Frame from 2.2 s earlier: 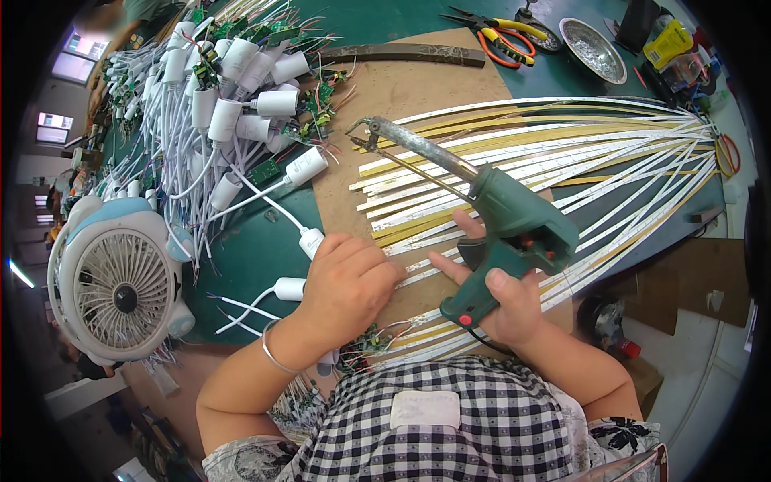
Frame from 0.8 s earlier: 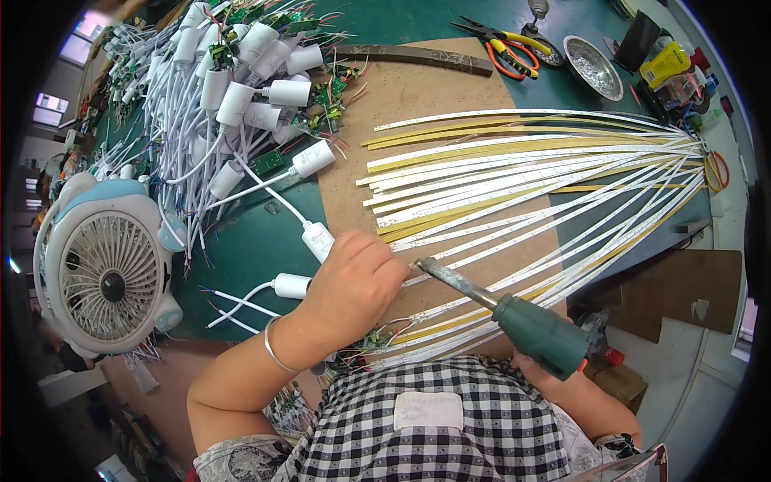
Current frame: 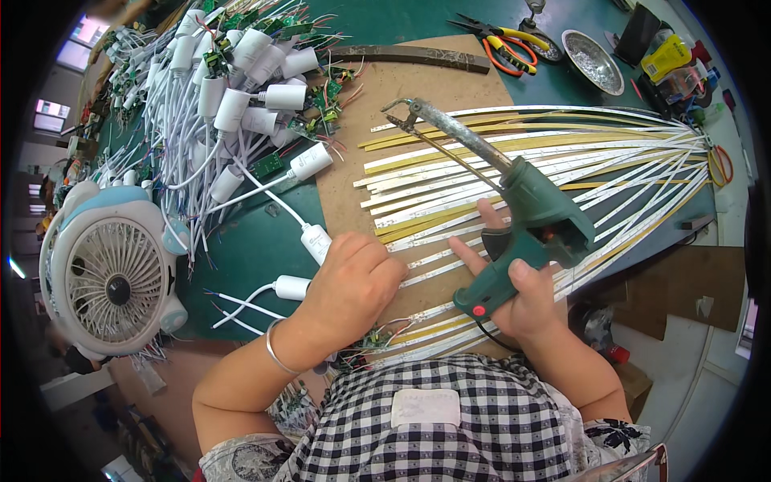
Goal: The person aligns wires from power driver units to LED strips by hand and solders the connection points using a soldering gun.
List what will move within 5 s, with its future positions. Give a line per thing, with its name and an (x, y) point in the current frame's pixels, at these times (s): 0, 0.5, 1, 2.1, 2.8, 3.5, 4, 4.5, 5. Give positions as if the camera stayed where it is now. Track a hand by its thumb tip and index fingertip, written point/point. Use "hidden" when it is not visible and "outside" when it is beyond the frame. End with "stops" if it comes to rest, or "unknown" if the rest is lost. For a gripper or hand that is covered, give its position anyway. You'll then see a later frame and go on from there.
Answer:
green soldering gun: (536, 211) (535, 212) (532, 212) (540, 337) (593, 255) (546, 191) (548, 208) (581, 238) (594, 222)
white power driver unit with wires: (316, 241) (315, 240) (312, 241) (316, 241) (315, 241) (308, 236) (307, 250) (327, 306) (327, 306)
white power driver unit with wires: (311, 161) (311, 161) (311, 161) (311, 161) (311, 161) (311, 161) (311, 161) (316, 163) (279, 258)
white LED strip: (448, 253) (447, 253) (444, 254) (467, 245) (465, 245) (454, 248) (444, 275) (446, 305) (446, 305)
left hand: (392, 283)/(398, 274) (397, 270)/(398, 262) (394, 276)/(393, 267) (397, 275)/(395, 264) (392, 272)/(394, 265) (391, 276)/(391, 266) (377, 303)/(366, 287) (327, 180)/(313, 145) (289, 269)/(289, 223)
right hand: (515, 261)/(515, 195) (509, 263)/(515, 196) (504, 267)/(513, 195) (513, 354)/(509, 334) (579, 300)/(566, 242) (535, 236)/(525, 176) (537, 258)/(527, 193) (566, 287)/(559, 221) (584, 277)/(568, 201)

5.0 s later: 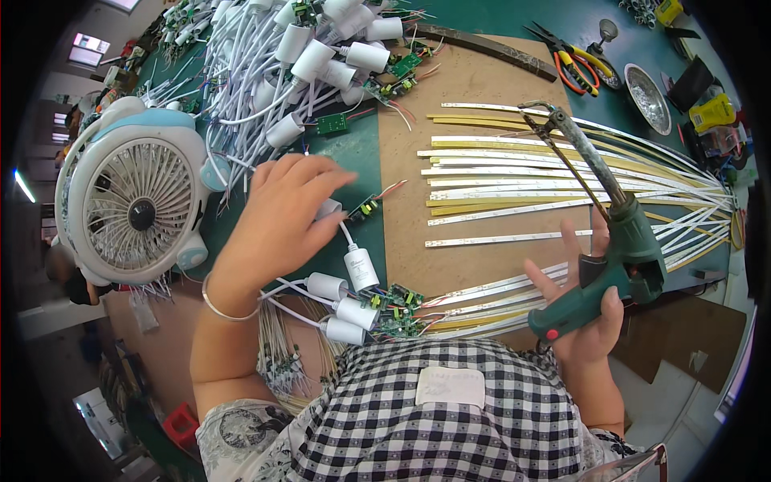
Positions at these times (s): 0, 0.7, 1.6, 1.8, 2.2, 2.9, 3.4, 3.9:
green soldering gun: (629, 241) (595, 219) (561, 212) (562, 213) (561, 213) (557, 215) stops
white LED strip: (488, 240) (485, 242) (474, 244) stops
left hand: (333, 225)/(346, 179) (408, 251)/(410, 245) (410, 251)/(412, 248) (412, 251)/(410, 246) (412, 250)/(410, 244) (412, 252)/(419, 243) stops
right hand: (613, 287)/(608, 217) (577, 269)/(573, 201) (541, 259)/(540, 197) (539, 261)/(540, 197) (536, 262)/(538, 197) (531, 261)/(536, 197) unknown

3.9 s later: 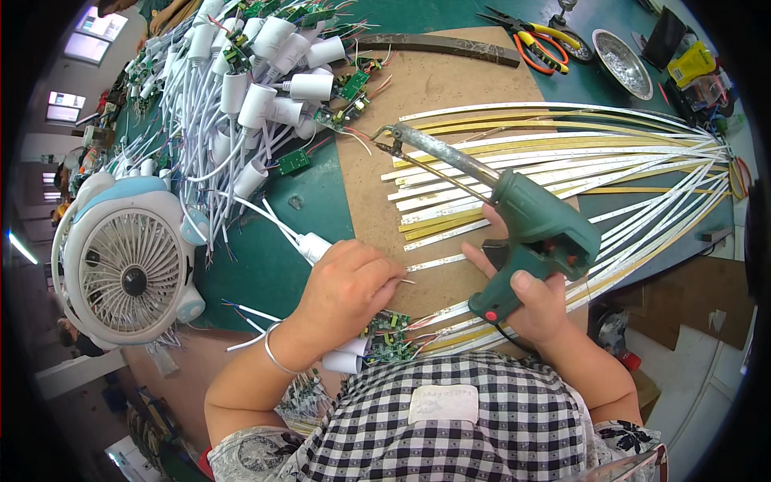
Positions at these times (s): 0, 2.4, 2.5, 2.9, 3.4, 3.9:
green soldering gun: (535, 217) (569, 306) (591, 263) (550, 210) stops
right hand: (511, 276)/(511, 204) (541, 346)/(538, 297) (568, 314)/(557, 250) (537, 262)/(526, 198) unknown

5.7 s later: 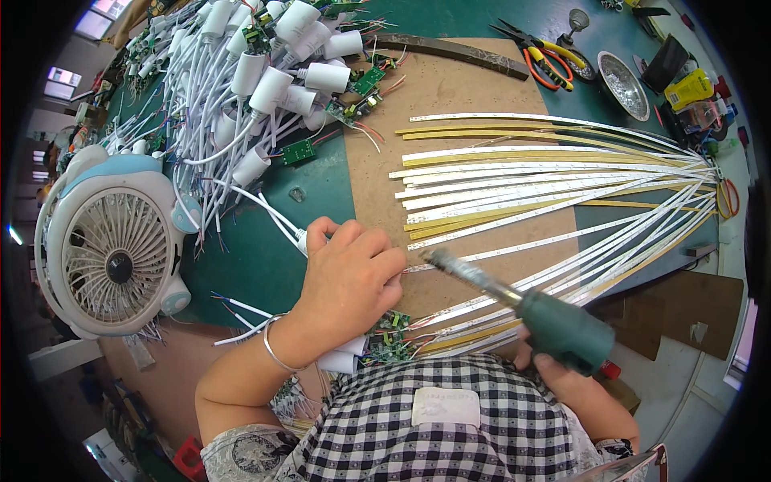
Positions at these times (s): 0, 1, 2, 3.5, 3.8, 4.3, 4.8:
green soldering gun: (560, 328) (541, 331) (594, 220) (593, 246) (600, 239) (585, 214) (595, 221)
white power driver unit with wires: (305, 242) (316, 243) (316, 246) (322, 257) stops
white LED strip: (476, 257) (477, 257) (476, 256) (477, 284) stops
white LED strip: hidden hidden hidden (469, 229) (472, 228) (479, 261) (478, 262)
left hand: (388, 275)/(389, 275) (388, 283)/(396, 281) (387, 284)/(396, 279) (410, 262)/(404, 252) (409, 254)/(403, 248) (413, 259)/(411, 248) (416, 264)/(406, 261)
right hand: (519, 359)/(519, 329) (516, 364)/(514, 336) (583, 265)/(573, 209) (584, 289)/(568, 227) (589, 281)/(575, 219) (567, 255)/(563, 199) (576, 263)/(568, 202)

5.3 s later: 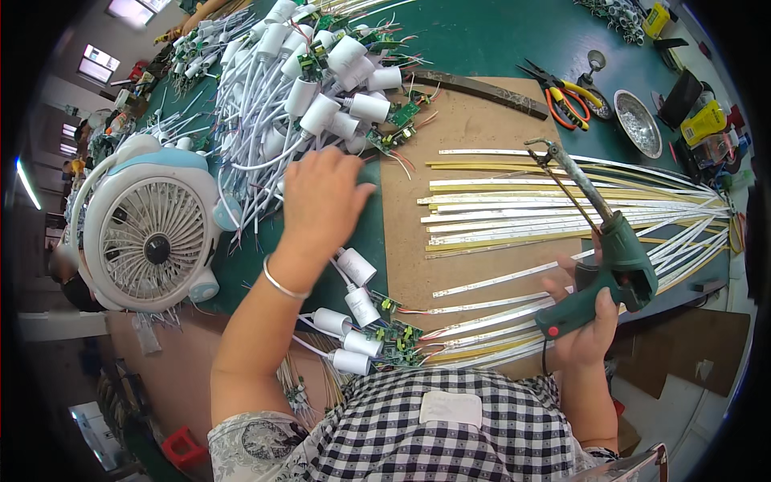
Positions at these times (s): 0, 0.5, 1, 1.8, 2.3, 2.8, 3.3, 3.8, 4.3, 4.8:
green soldering gun: (622, 253) (609, 256) (602, 256) (578, 280) (575, 312) (559, 359) (544, 359) stops
white power driver unit with wires: (293, 183) (288, 188) (284, 193) (370, 252) stops
left hand: (374, 194)/(363, 185) (351, 200)/(352, 189) (344, 207)/(347, 202) (425, 301)/(429, 294) (414, 301)/(420, 295) stops
right hand: (604, 291)/(599, 245) (590, 294)/(582, 251) (581, 296)/(570, 255) (561, 321)/(543, 276) (558, 348)/(544, 304) (538, 387)/(530, 361) (521, 386)/(521, 363) (516, 385)/(516, 362) stops

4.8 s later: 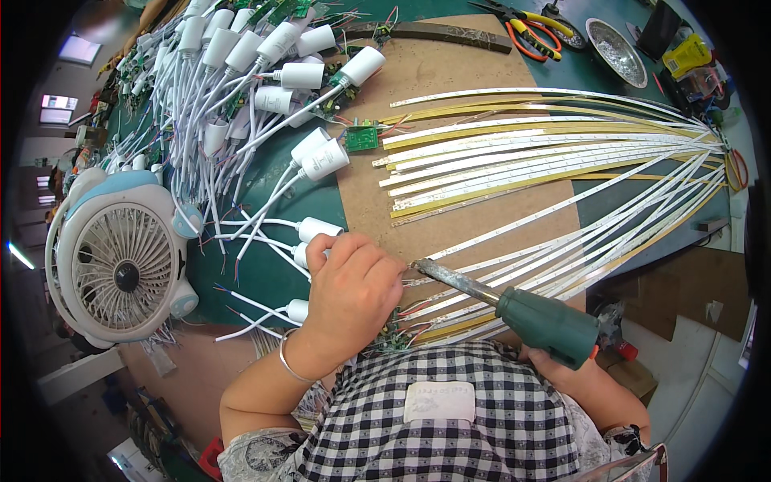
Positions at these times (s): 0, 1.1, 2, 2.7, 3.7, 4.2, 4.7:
green soldering gun: (542, 323) (533, 196) (532, 196) hidden (536, 201) (569, 324) (548, 324)
white LED strip: (470, 242) (450, 250) (450, 251) hidden (450, 251) (473, 241) (473, 241)
right hand: (518, 358)/(519, 326) (526, 244)/(507, 181) (519, 247)/(504, 184) unknown

